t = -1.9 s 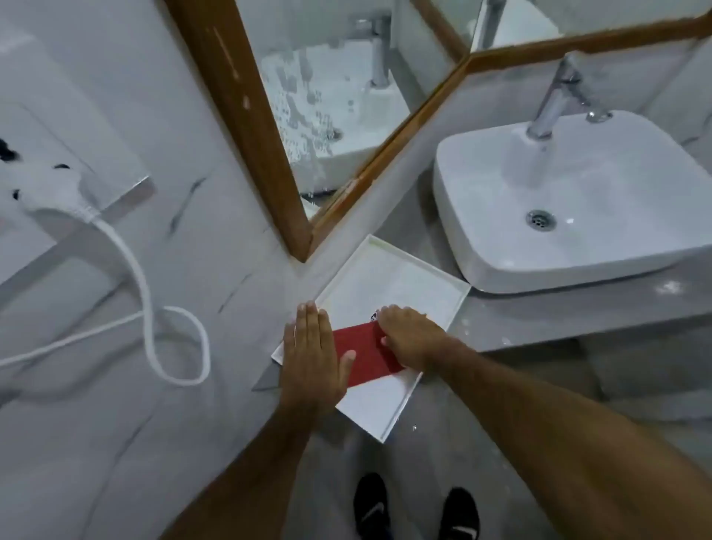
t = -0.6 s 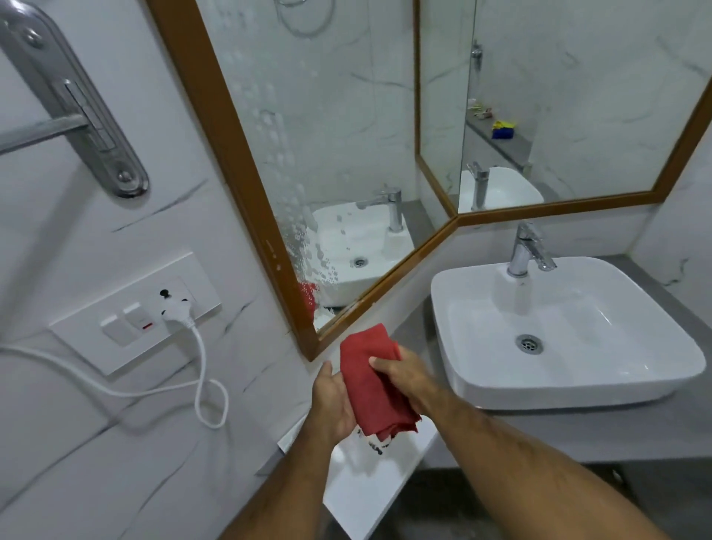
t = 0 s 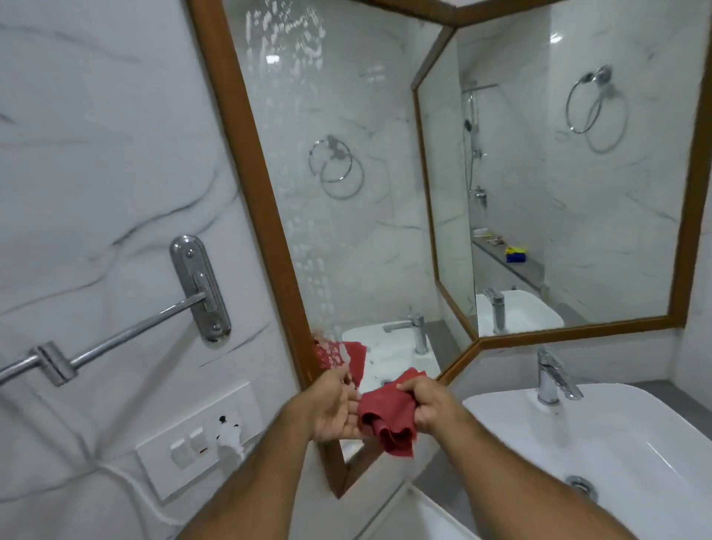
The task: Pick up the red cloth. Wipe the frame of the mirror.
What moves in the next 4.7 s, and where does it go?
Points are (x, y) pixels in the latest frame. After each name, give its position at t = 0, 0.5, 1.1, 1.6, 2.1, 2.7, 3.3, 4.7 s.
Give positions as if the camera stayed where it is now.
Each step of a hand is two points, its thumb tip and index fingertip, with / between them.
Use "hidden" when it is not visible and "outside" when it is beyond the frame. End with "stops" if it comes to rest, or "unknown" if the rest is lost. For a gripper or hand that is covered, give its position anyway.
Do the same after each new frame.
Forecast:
red cloth: (389, 414) (405, 218) (316, 25) (297, 139) (279, 100) (292, 170) (322, 285) (347, 415)
left hand: (348, 363)/(372, 407) (257, 102)/(209, 73) (247, 140)/(210, 11) (261, 157)/(210, 24) (269, 187)/(213, 51) (290, 247)/(229, 121) (302, 321)/(246, 221) (327, 378)/(272, 311)
right hand: (394, 394)/(388, 388) (427, 181)/(427, 182) (291, 36)/outside (288, 171)/(267, 134) (271, 130)/(260, 92) (282, 198)/(272, 164) (329, 292)/(307, 290) (348, 430)/(339, 433)

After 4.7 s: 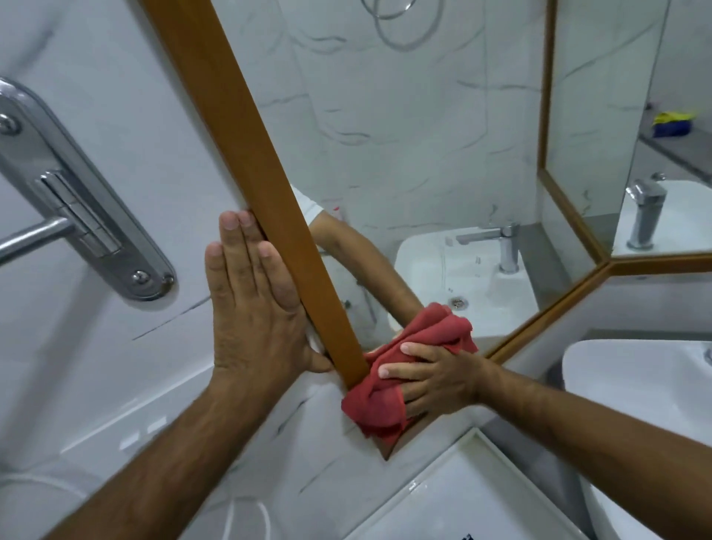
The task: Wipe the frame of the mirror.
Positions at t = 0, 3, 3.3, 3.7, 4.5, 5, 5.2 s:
red cloth: (398, 370) (393, 460) (398, 442) outside (283, 2) (324, 234) (353, 255)
right hand: (399, 391)/(387, 393) (383, 492)/(353, 475) (395, 437)/(366, 443) unknown

